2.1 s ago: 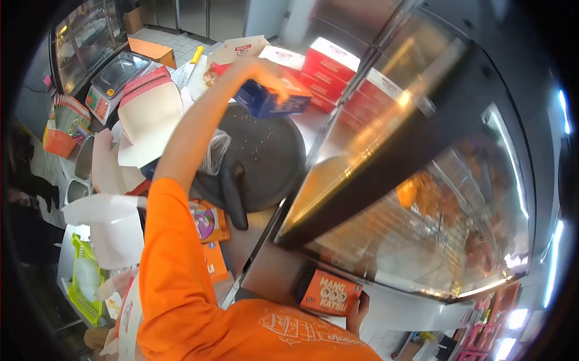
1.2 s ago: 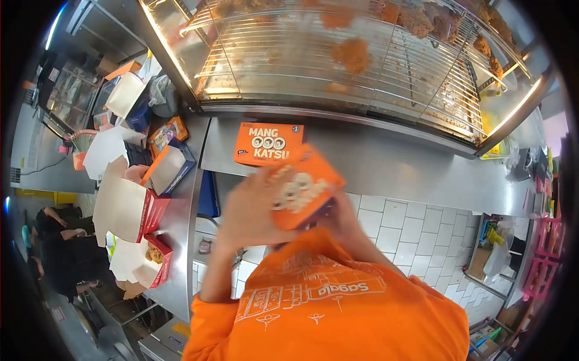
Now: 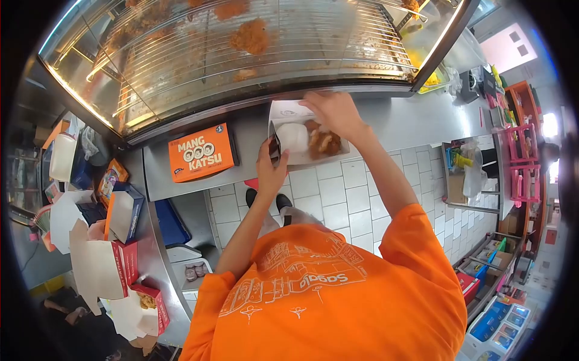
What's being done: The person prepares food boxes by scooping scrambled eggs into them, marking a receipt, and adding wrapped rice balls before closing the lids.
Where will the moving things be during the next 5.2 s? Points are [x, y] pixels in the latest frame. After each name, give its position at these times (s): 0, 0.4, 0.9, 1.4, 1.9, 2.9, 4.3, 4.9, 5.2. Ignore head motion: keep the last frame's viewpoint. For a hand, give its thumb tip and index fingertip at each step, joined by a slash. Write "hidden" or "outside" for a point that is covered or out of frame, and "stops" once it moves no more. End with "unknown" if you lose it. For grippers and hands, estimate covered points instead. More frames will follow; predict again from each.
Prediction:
orange Mang Katsu food box: [202, 153] [202, 153] [203, 153] [206, 157] [215, 158] [417, 121] [444, 108] stops
orange Mang Katsu food box: [308, 133] [311, 134] [312, 138] [310, 137] [310, 137] [438, 127] [469, 116] stops
white paper receipt: hidden hidden hidden hidden hidden hidden outside [343, 16] [464, 105]
left hand: [285, 154]/[274, 137] [273, 162]/[261, 146] [203, 175]/[200, 139] [184, 151]/[183, 142] [186, 163]/[182, 156] [405, 129]/[397, 116] [349, 4]/outside [441, 34]/[418, 26] [494, 119]/[491, 119]
right hand: [306, 104]/[314, 103] [315, 108]/[326, 100] [318, 163]/[318, 149] [229, 161]/[240, 150] [262, 168]/[263, 167] [446, 137]/[448, 131] [490, 124]/[490, 121] [487, 141]/[490, 138] [497, 155]/[495, 151]

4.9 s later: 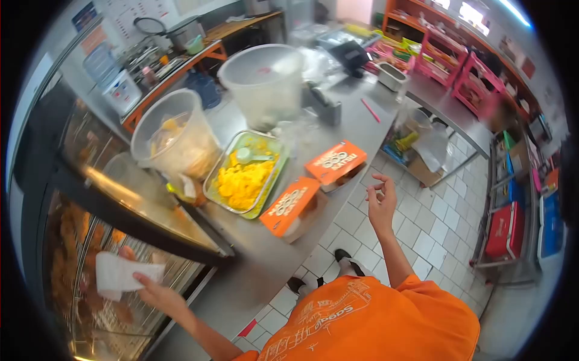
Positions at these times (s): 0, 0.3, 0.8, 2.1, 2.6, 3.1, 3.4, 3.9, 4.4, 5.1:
white paper receipt: [127, 274] [302, 184] [372, 142] [378, 118] [371, 110] [331, 100] [405, 117] [430, 103] [434, 102] [399, 142]
clear packet of brown sauce: hidden hidden hidden hidden hidden hidden hidden [482, 62] [492, 56] [412, 120]
left hand: [133, 274]/[133, 263] [340, 176]/[341, 174] [392, 150]/[390, 152] [386, 101]/[370, 96] [366, 77]/[353, 74] [360, 85]/[358, 81] [416, 109]/[418, 107] [444, 96]/[444, 97] [447, 95]/[447, 94] [422, 122]/[413, 122]
right hand: [371, 189]/[374, 178] [408, 174]/[402, 171] [366, 99]/[364, 101] [365, 69]/[359, 59] [395, 91]/[395, 99] [401, 83]/[403, 86] [440, 59]/[439, 57] [485, 64]/[485, 62] [495, 56]/[491, 54] [409, 125]/[402, 123]

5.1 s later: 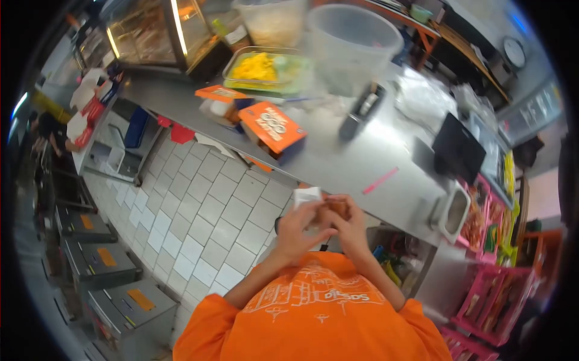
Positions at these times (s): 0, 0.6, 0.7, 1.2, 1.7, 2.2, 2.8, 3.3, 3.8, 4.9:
orange Mang Katsu food box: [221, 102] [227, 104] [230, 103] [231, 95] [225, 92] [225, 92] [237, 96] [236, 94] [240, 98] [218, 101]
orange Mang Katsu food box: [272, 130] [262, 108] [271, 105] [279, 97] [272, 99] [260, 94] stops
white paper receipt: [308, 198] [203, 93] [169, 120] [177, 115] [183, 103] [182, 129] [197, 137] [198, 134] [200, 137] [190, 111]
clear packet of brown sauce: [335, 209] [269, 114] [275, 109] hidden hidden hidden hidden hidden hidden hidden
left hand: [332, 226]/[325, 206] [209, 105]/[209, 102] [217, 101]/[220, 97] [213, 100]/[219, 92] [180, 82]/[186, 72] [194, 103]/[196, 101] [209, 100]/[210, 102] [210, 100]/[212, 101] [213, 103]/[214, 103] [194, 115]/[197, 110]
right hand: [329, 207]/[332, 197] [273, 116]/[275, 105] [283, 107]/[283, 101] [298, 106]/[296, 100] [302, 108]/[308, 98] [313, 102]/[311, 93] [231, 93]/[234, 95] [220, 105]/[220, 99] [220, 107]/[218, 99] [213, 80]/[208, 78]

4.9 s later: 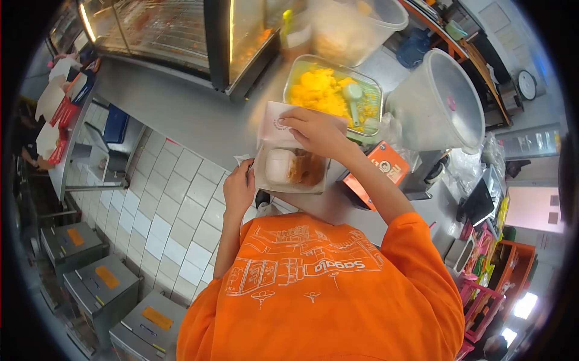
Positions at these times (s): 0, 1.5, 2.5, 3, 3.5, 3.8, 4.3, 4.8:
orange Mang Katsu food box: [294, 158] [264, 170] [267, 173] [280, 164] [279, 164] [280, 164] [280, 161] [283, 158]
white paper receipt: [242, 162] [220, 228] [225, 190] [238, 206] [244, 205] [246, 207] [245, 208] [238, 203]
pale green plastic scoop: [353, 96] [353, 96] [353, 93] [320, 79] [298, 98] [294, 103] [325, 96] [270, 165]
left hand: [253, 170]/[254, 161] [227, 178]/[227, 168] [242, 137]/[243, 138] [247, 136]/[246, 137] [238, 147]/[241, 149] [238, 147]/[243, 150] [238, 144]/[239, 146] [244, 146]/[245, 151]
right hand: [295, 131]/[285, 125] [279, 139]/[286, 127] [353, 112]/[359, 105] [333, 85]/[331, 84] [310, 115]/[312, 116] [312, 107]/[311, 113] [345, 102]/[337, 104] [287, 187]/[275, 177]

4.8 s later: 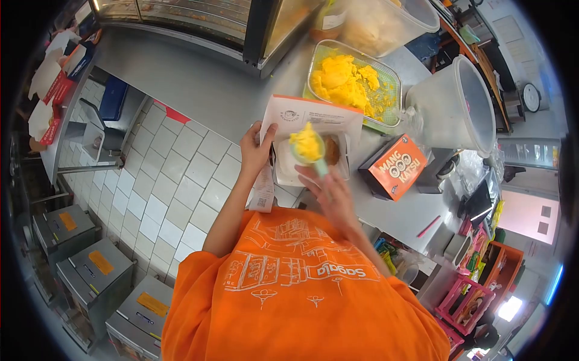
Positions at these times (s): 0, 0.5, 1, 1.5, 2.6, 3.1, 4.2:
orange Mang Katsu food box: [313, 142] [312, 142] [314, 149] stops
pale green plastic scoop: [308, 149] [285, 143] [312, 160] [294, 145] [383, 153] [366, 70] [325, 79]
left hand: [274, 126]/[273, 132] [272, 129]/[271, 125] [280, 137]/[277, 132] [276, 135]/[277, 134] stops
right hand: [327, 173]/[313, 163] [300, 173]/[285, 163] [321, 192]/[315, 196] [288, 179]/[294, 179] [404, 186]/[397, 183] [380, 85]/[379, 79] [346, 88]/[344, 86]

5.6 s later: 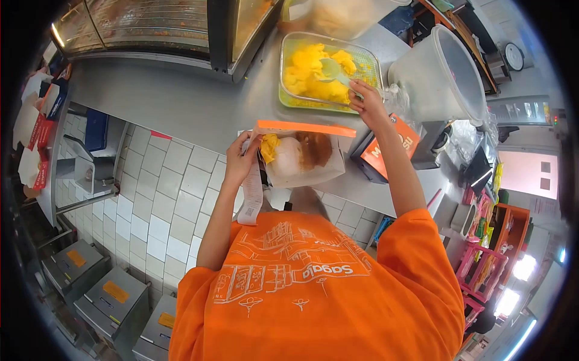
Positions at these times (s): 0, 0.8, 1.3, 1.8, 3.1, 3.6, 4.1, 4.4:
pale green plastic scoop: [332, 69] [362, 78] [352, 70] [354, 79] [304, 157] [284, 159] [293, 157] [288, 157]
right hand: [352, 83]/[348, 83] [378, 69]/[374, 66] [367, 85]/[359, 77] [364, 79]/[361, 77] [335, 176]/[330, 176] [306, 181]/[305, 175] [313, 182]/[312, 175] [306, 186]/[305, 178]

